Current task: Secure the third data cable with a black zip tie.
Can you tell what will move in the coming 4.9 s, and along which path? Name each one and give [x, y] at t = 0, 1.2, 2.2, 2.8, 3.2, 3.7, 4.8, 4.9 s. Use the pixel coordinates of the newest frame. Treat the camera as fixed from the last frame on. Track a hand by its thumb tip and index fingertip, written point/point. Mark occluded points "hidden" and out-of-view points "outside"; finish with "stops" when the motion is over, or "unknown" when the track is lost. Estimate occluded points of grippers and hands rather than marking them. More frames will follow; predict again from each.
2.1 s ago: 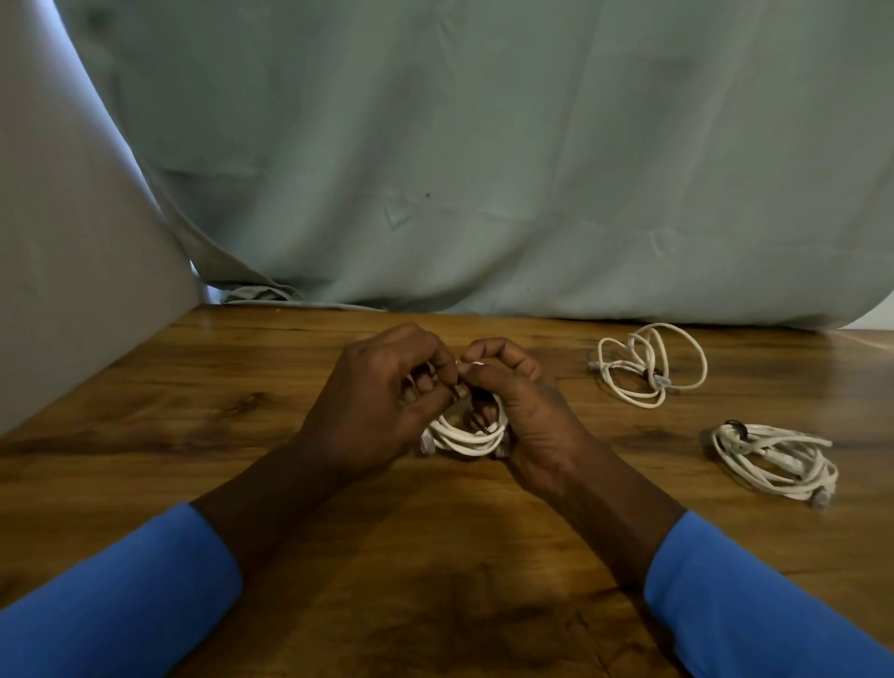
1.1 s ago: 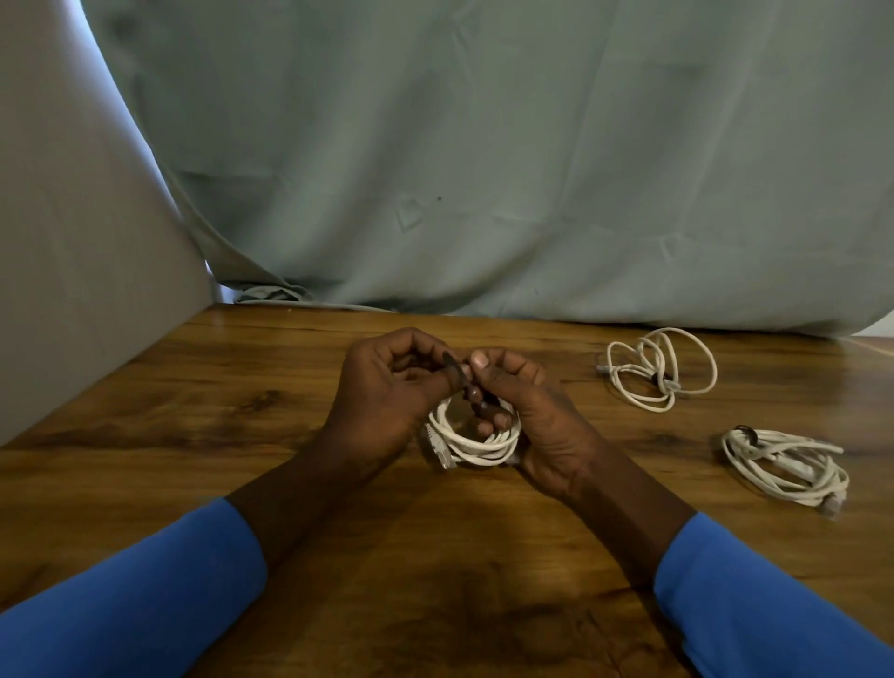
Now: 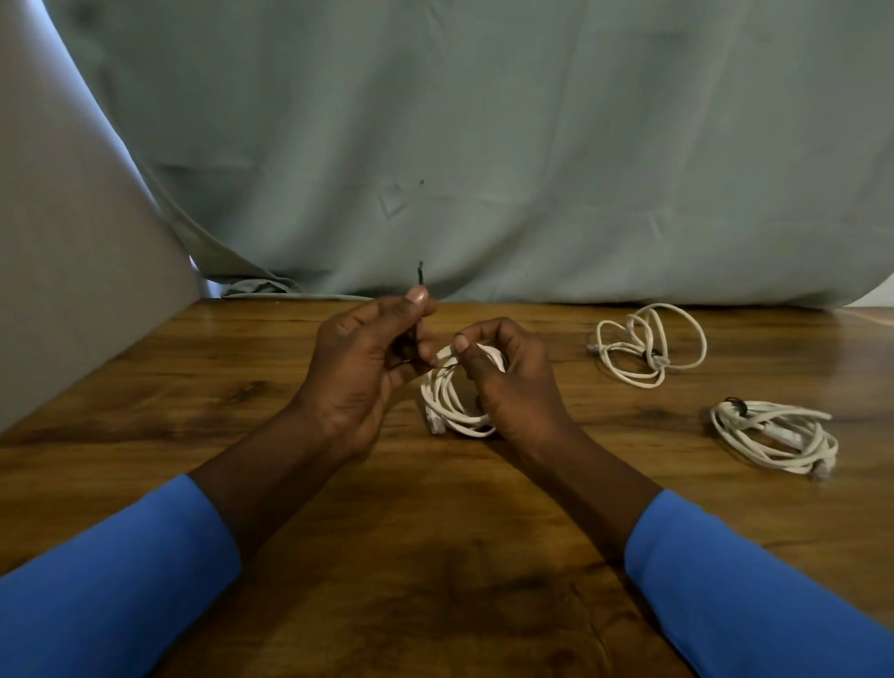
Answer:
black zip tie: [419, 308] [438, 381] [442, 380] [440, 385] [440, 386] [441, 386] [435, 390] [432, 389]
left hand: [425, 301]/[438, 305] [445, 347]/[450, 359] [444, 348]/[441, 351] stops

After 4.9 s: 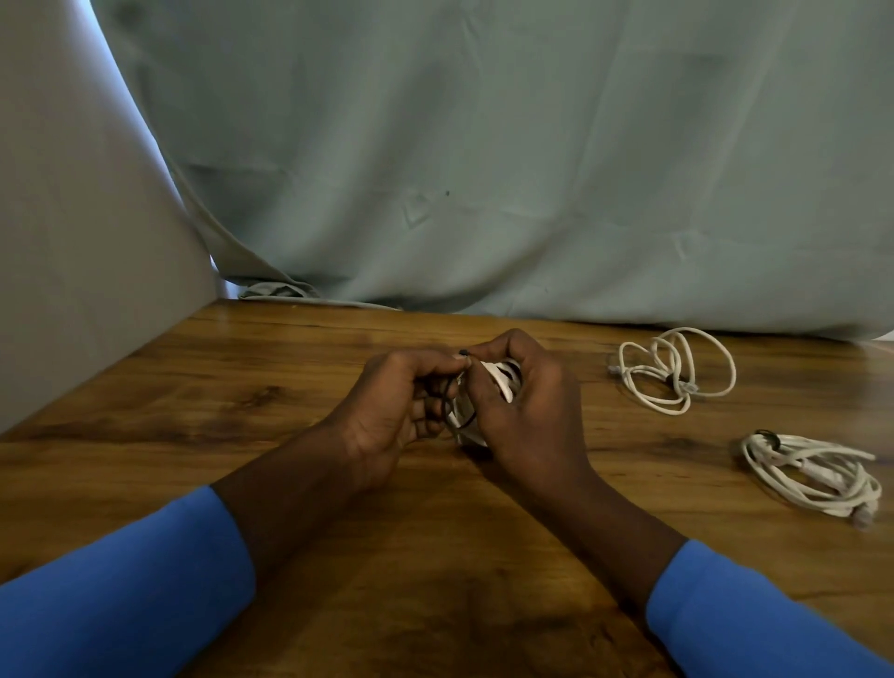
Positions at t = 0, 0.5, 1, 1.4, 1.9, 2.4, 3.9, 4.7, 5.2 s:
black zip tie: [455, 405] [456, 401] [459, 400] [460, 394] [448, 396] [451, 398] [456, 396] [451, 406] [461, 382]
left hand: [463, 365]/[470, 371] [455, 364]/[468, 369] [462, 361]/[468, 366] [467, 361]/[468, 363] [462, 367]/[466, 365] [454, 369]/[448, 347] [452, 371]/[448, 366] [460, 366]/[432, 378] [462, 373]/[434, 374]

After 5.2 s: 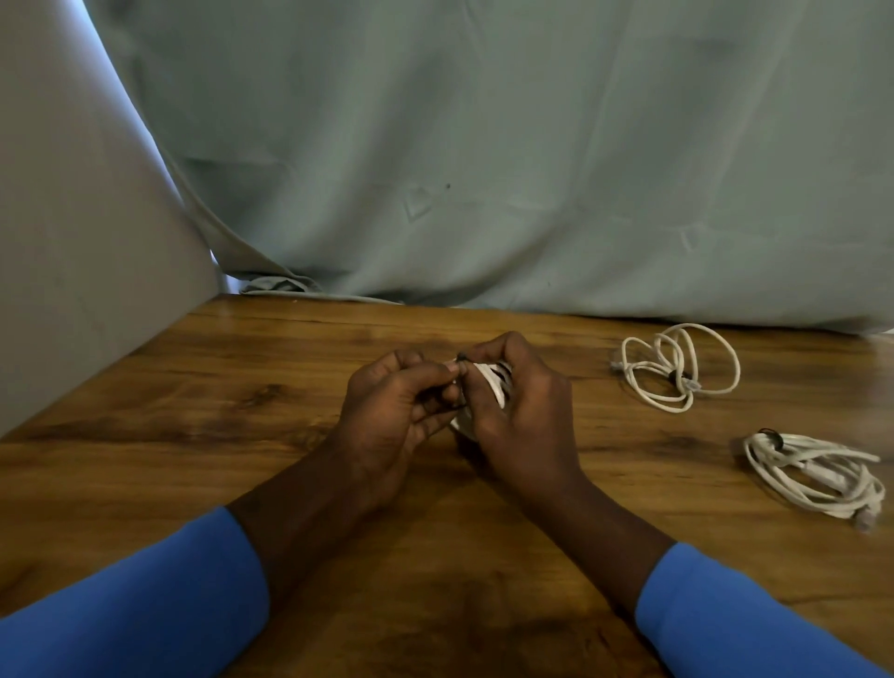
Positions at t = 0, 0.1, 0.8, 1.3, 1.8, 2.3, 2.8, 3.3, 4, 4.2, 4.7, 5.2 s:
coiled white data cable: [486, 391] [484, 393] [483, 394] [467, 407] [468, 407] [472, 404] [466, 415] [459, 418] [438, 456] [441, 443] [410, 430] [420, 435]
black zip tie: [460, 383] [460, 382] [460, 393] [457, 392] [453, 374] [449, 355] [436, 347] [420, 329] [379, 344] [420, 334] [395, 343] [400, 329]
left hand: [461, 374]/[432, 375] [458, 371]/[422, 377] [463, 369]/[426, 384] [463, 362]/[458, 355] [446, 368]/[447, 367] [443, 347]/[447, 352] [427, 325]/[429, 335] [373, 276]/[385, 288] [313, 282]/[330, 297] [396, 304]/[416, 318] [386, 327]/[406, 328] [395, 317]/[411, 315]
right hand: [469, 364]/[472, 362] [467, 363]/[470, 360] [462, 364]/[475, 357] [458, 360]/[461, 362] [454, 385]/[458, 366] [451, 358]/[452, 341] [443, 355]/[448, 363] [449, 371]/[444, 362] [415, 398]/[424, 406] [432, 390]/[441, 397] [423, 380]/[399, 391] [418, 369]/[414, 390]

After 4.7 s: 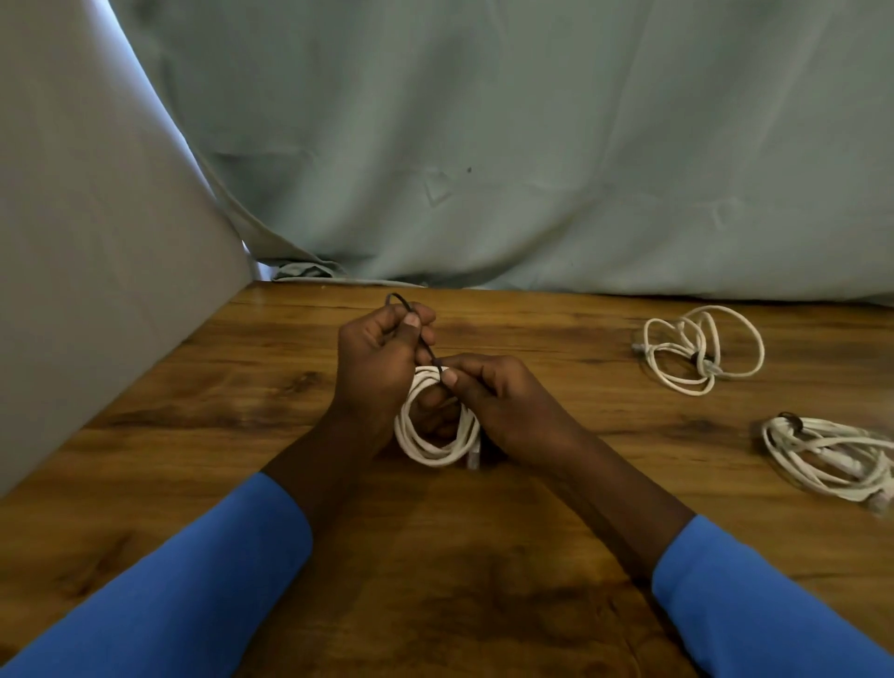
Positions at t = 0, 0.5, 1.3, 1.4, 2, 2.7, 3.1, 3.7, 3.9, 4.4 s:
coiled white data cable: [437, 418] [448, 424] [450, 389] [462, 377] [438, 424] [453, 408] [482, 391] [484, 389] [479, 401] [467, 415]
black zip tie: [422, 337] [426, 324] [419, 327] [469, 333] [423, 340] [447, 350] [483, 371] [479, 350] [467, 355] [457, 364]
left hand: [413, 321]/[432, 322] [422, 312]/[436, 309] [430, 340]/[411, 314] [446, 353]/[439, 335] [414, 313]/[416, 323] [452, 363]/[431, 311] [482, 356]/[465, 353] [471, 344]/[462, 344] [452, 329]/[458, 335] [455, 370]/[460, 368]
right hand: [448, 372]/[427, 381] [445, 362]/[441, 383] [463, 355]/[453, 347] [479, 344]/[472, 323] [432, 372]/[431, 361] [453, 365]/[446, 350] [481, 353]/[473, 341] [487, 349]/[474, 353] [480, 361]/[467, 349] [463, 378]/[453, 353]

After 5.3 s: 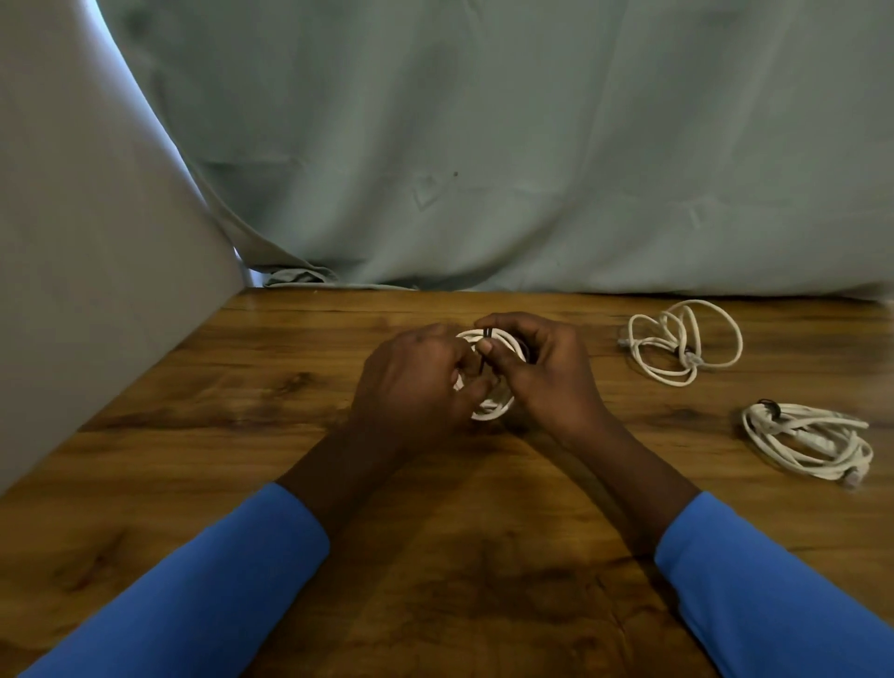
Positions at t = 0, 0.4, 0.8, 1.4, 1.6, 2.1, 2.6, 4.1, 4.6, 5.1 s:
coiled white data cable: [489, 375] [487, 377] [468, 390] [465, 405] [468, 393] [487, 369] [491, 384] [474, 378] [475, 367] [479, 364]
black zip tie: [486, 334] [485, 336] [456, 346] [458, 358] [468, 345] [494, 333] [497, 341] [476, 337] [479, 327] [475, 330]
left hand: [492, 368]/[476, 367] [452, 346]/[445, 380] [430, 328]/[422, 358] [458, 356]/[461, 368] [464, 374]/[455, 389] [426, 327]/[436, 324] [482, 373]/[489, 355] [462, 338]/[460, 318] [464, 337]/[471, 323] [468, 347]/[447, 323]
right hand: [484, 347]/[478, 330] [484, 345]/[478, 325] [467, 350]/[456, 332] [459, 372]/[447, 346] [465, 359]/[456, 342] [486, 340]/[482, 326] [485, 347]/[478, 345] [471, 350]/[480, 337] [480, 345]/[487, 324] [481, 343]/[487, 316]

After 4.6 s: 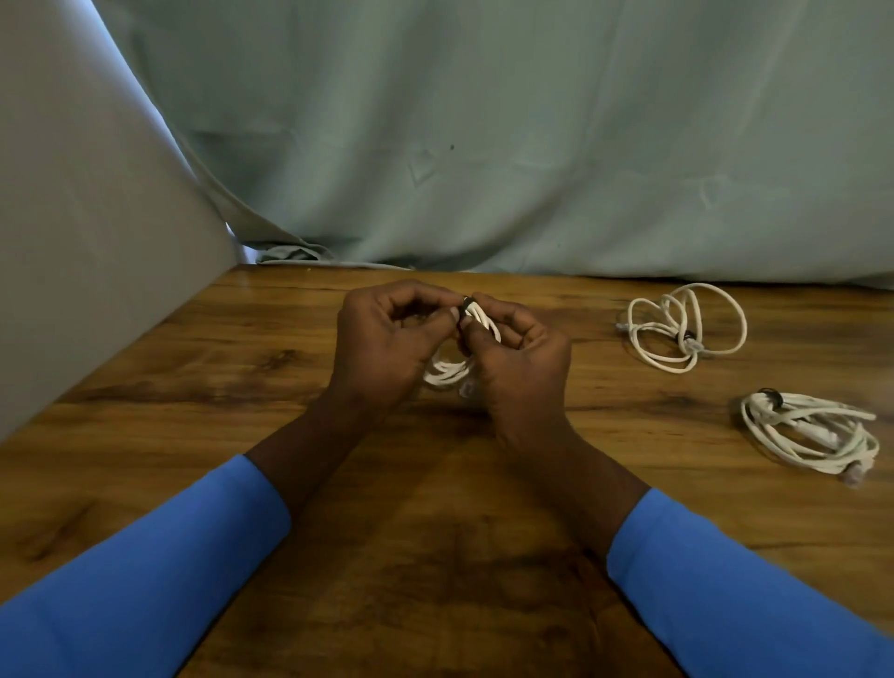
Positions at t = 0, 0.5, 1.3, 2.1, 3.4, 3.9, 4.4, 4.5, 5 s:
coiled white data cable: [460, 347] [464, 343] [427, 328] [408, 333] [447, 335] [458, 336] [464, 329] [459, 328] [448, 322]
black zip tie: [465, 305] [461, 308] [443, 294] [427, 310] [461, 312] [472, 305] [471, 305] [469, 307] [456, 315]
left hand: [449, 315]/[456, 300] [453, 326]/[431, 300] [437, 310]/[424, 291] [417, 327]/[379, 304] [459, 320]/[456, 306] [463, 316]/[460, 314] [467, 320]/[458, 318] [463, 319]/[454, 317] [450, 327]/[440, 329]
right hand: [467, 324]/[474, 303] [467, 322]/[474, 293] [444, 325]/[455, 298] [422, 344]/[436, 302] [463, 322]/[468, 319] [464, 325]/[470, 313] [472, 321]/[478, 304] [470, 320]/[476, 304] [461, 325]/[462, 307]

